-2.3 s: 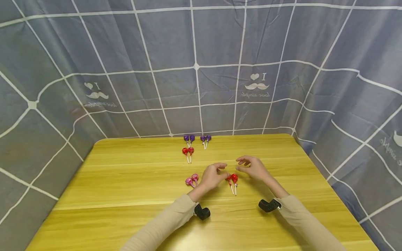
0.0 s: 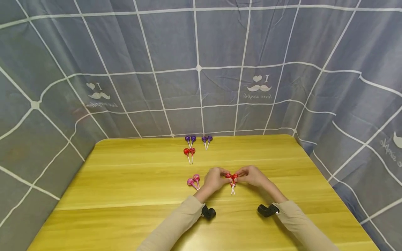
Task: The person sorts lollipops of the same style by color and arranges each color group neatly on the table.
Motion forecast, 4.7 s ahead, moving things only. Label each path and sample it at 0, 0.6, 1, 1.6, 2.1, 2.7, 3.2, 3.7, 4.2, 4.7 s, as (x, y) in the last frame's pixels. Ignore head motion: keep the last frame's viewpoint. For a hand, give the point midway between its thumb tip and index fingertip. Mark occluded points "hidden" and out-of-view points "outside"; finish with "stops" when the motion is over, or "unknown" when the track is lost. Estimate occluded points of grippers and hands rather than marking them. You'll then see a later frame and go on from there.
red lollipop: (229, 178) (230, 178) (228, 178) (215, 170) (204, 160) (201, 152) (202, 151) (205, 153) stops
red lollipop: (234, 179) (235, 179) (234, 179) (228, 171) (222, 163) (217, 153) (212, 151) (209, 153) stops
left hand: (229, 177) (229, 177) (228, 177) (215, 168) (202, 158) (200, 150) (200, 148) (203, 152) stops
right hand: (233, 178) (234, 178) (233, 177) (227, 169) (221, 161) (215, 151) (211, 149) (209, 151) stops

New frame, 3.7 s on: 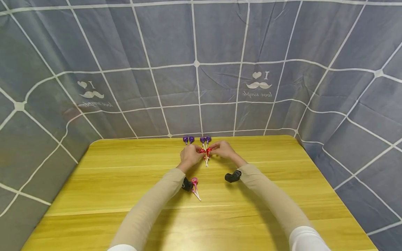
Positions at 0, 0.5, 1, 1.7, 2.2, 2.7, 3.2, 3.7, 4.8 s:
left hand: (202, 152) (202, 153) (201, 152) (201, 151) (198, 151) (190, 157) (185, 166) (177, 174) (186, 186)
right hand: (207, 151) (206, 152) (207, 152) (209, 151) (212, 150) (212, 157) (207, 167) (201, 174) (190, 183)

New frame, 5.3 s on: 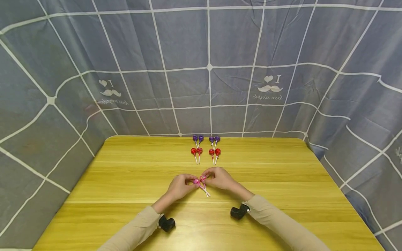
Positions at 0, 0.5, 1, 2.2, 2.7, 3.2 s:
pink lollipop: (198, 183) (195, 182) (191, 171) (195, 168) stops
pink lollipop: (203, 180) (206, 178) (204, 171) (201, 168) stops
left hand: (196, 183) (192, 180) (189, 171) (192, 166) stops
right hand: (201, 180) (202, 177) (202, 171) (200, 166) stops

